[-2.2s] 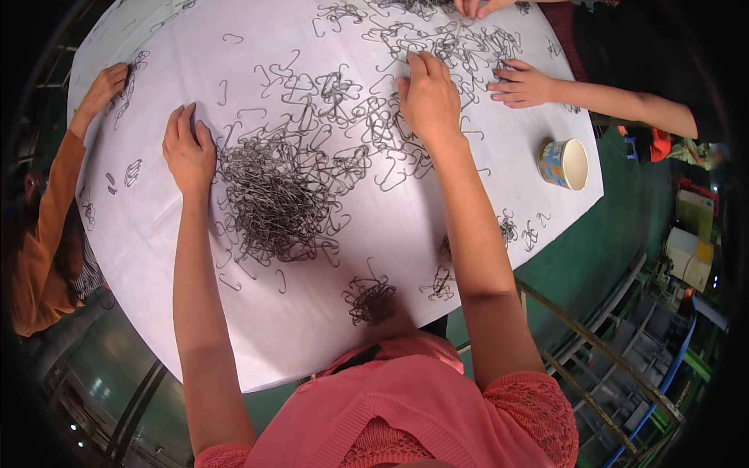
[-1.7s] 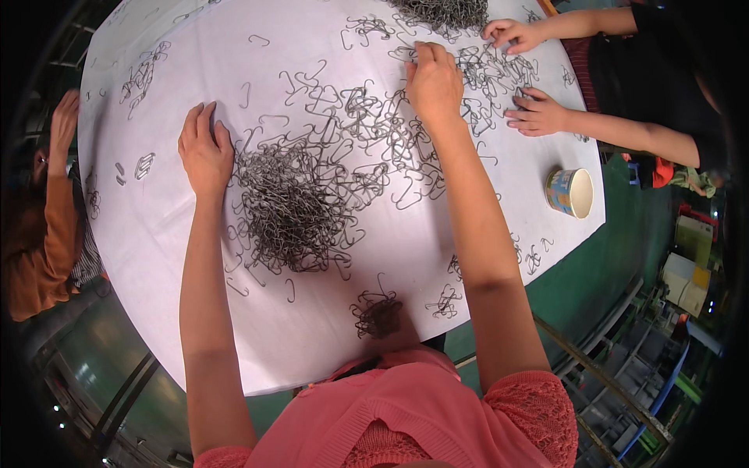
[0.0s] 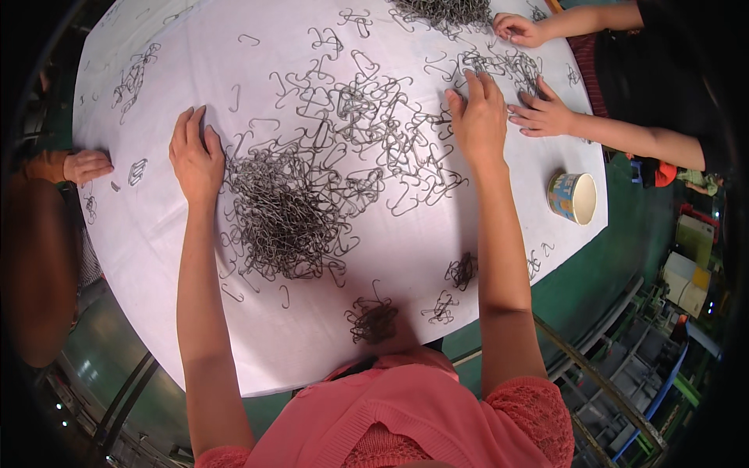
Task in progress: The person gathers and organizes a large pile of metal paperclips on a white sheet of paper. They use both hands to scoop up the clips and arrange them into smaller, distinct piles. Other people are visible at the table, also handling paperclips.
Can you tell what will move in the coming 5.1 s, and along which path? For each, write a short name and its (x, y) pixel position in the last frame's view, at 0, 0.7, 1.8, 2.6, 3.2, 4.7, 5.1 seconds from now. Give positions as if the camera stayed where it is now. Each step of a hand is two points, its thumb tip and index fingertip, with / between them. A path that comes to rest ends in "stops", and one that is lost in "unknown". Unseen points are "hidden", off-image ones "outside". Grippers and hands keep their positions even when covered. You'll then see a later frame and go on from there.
loose bunch of metal clips: (380, 117) (380, 117) (406, 143) (385, 139) (365, 128) stops
single metal clip: hidden hidden hidden hidden hidden (457, 64) (443, 57)
right hand: (448, 89)/(460, 74) (385, 45)/(375, 51) (421, 185)/(423, 165) (384, 202)/(389, 170) (381, 177)/(390, 145) (458, 66)/(459, 60) (441, 54)/(451, 54)

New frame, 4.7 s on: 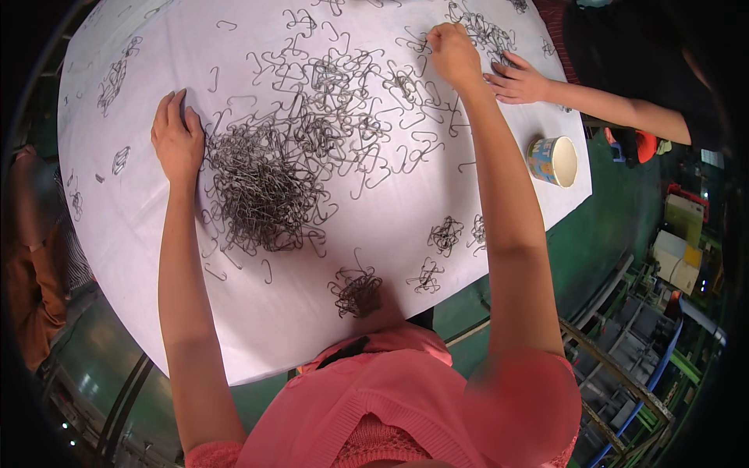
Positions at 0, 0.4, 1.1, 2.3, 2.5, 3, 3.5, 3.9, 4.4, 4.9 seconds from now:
single metal clip: (428, 39) (415, 34) (448, 237) hidden hidden hidden hidden hidden hidden hidden
right hand: (429, 40)/(430, 35) (414, 31)/(423, 32) (452, 241)/(455, 239) (297, 60)/(313, 24) (347, 65)/(373, 39) (390, 50)/(411, 31) (419, 29)/(435, 17) (390, 62)/(408, 41) (426, 53)/(432, 35) (445, 44)/(438, 42)

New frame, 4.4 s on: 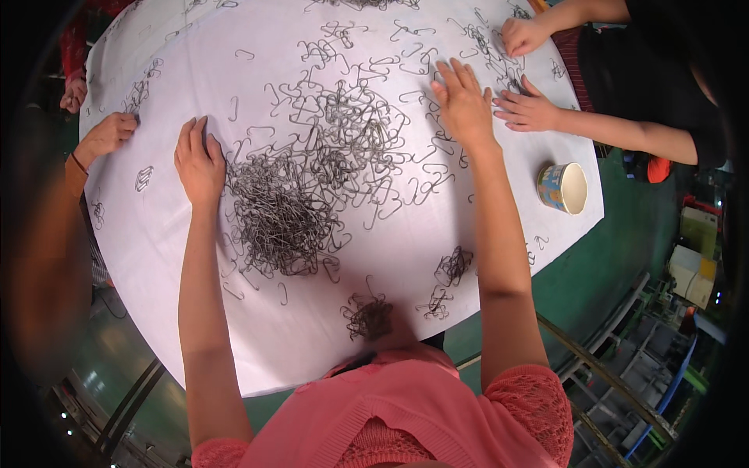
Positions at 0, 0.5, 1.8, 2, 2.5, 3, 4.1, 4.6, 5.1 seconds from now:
loose bunch of metal clips: (349, 126) (349, 126) (349, 126) (352, 124) (347, 125) (347, 125) (347, 125) (386, 98) (421, 98)
right hand: (435, 84)/(442, 65) (454, 73)/(447, 71) (444, 129)/(424, 117) (417, 131)/(390, 118) (434, 133)/(409, 118) (435, 125)/(410, 106) (426, 133)/(410, 125) (392, 101)/(388, 89) (458, 62)/(454, 50)

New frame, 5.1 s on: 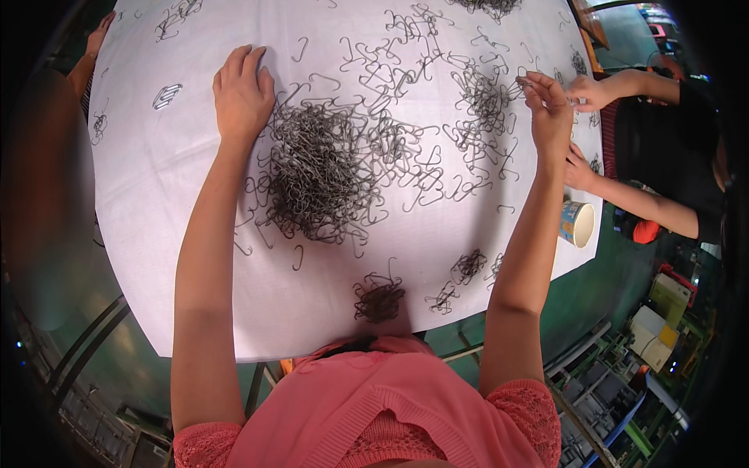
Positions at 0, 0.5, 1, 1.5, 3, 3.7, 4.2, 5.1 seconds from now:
loose bunch of metal clips: (482, 105) (468, 118) (456, 112) (470, 116) (469, 117) (524, 107) (524, 107) (529, 113)
left hand: (264, 70)/(261, 49) (262, 71)/(261, 50) (265, 72)/(263, 51) (264, 70)/(263, 49) (261, 61)/(261, 48) (265, 62)/(260, 48) (268, 67)/(264, 47) (307, 102)/(289, 75)
right hand: (527, 87)/(527, 75) (468, 95)/(470, 90) (411, 30)/(415, 10) (476, 77)/(469, 67) (394, 122)/(389, 99) (270, 291)/(249, 265) (430, 150)/(433, 121) (493, 151)/(493, 129)

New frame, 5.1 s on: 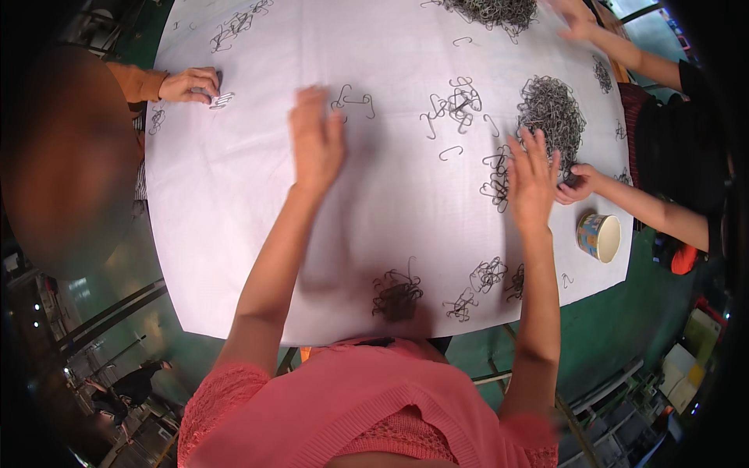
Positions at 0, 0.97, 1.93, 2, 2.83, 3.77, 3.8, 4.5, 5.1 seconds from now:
left hand: (338, 113)/(324, 89) (524, 132)/(525, 116) (287, 75)/(292, 62) (288, 76)/(294, 63) (268, 75)/(284, 63) unknown
right hand: (513, 160)/(512, 138) (439, 202)/(434, 181) (533, 65)/(536, 40) (525, 19)/outside (333, 89)/(321, 69) (422, 61)/(415, 52) (421, 64)/(412, 54) (451, 110)/(437, 95) (411, 121)/(391, 107)

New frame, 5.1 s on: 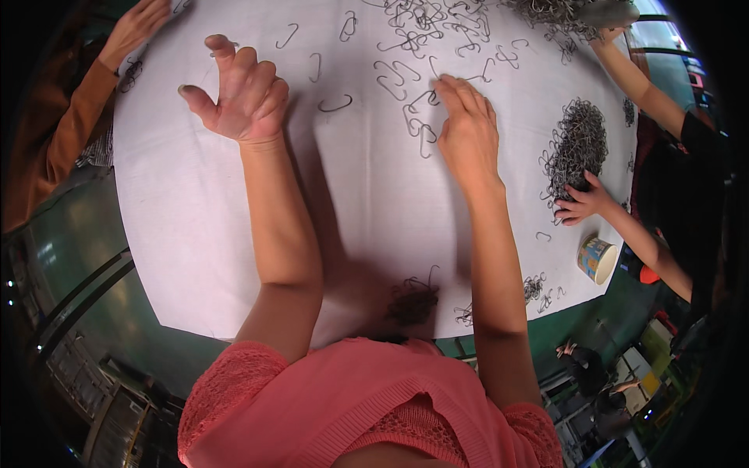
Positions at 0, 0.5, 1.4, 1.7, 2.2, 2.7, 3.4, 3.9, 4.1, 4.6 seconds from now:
small metal clip: hidden hidden hidden hidden hidden (534, 55) (542, 81) (592, 276) (561, 301) (556, 314)
left hand: (174, 99)/(206, 40) (161, 130)/(174, 61) (169, 129)/(187, 55) (171, 126)/(191, 47) (172, 124)/(191, 48) (176, 126)/(197, 49) (177, 117)/(213, 35) (185, 93)/(245, 10) (194, 82)/(263, 3) (192, 80)/(258, 7)
right hand: (457, 116)/(439, 95) (487, 133)/(469, 102) (491, 115)/(475, 97) (481, 86)/(473, 67) (391, 92)/(390, 79) (532, 56)/(531, 55) (539, 86)/(543, 84) (586, 284)/(588, 275) (557, 306)/(559, 301) (524, 300)/(530, 293)

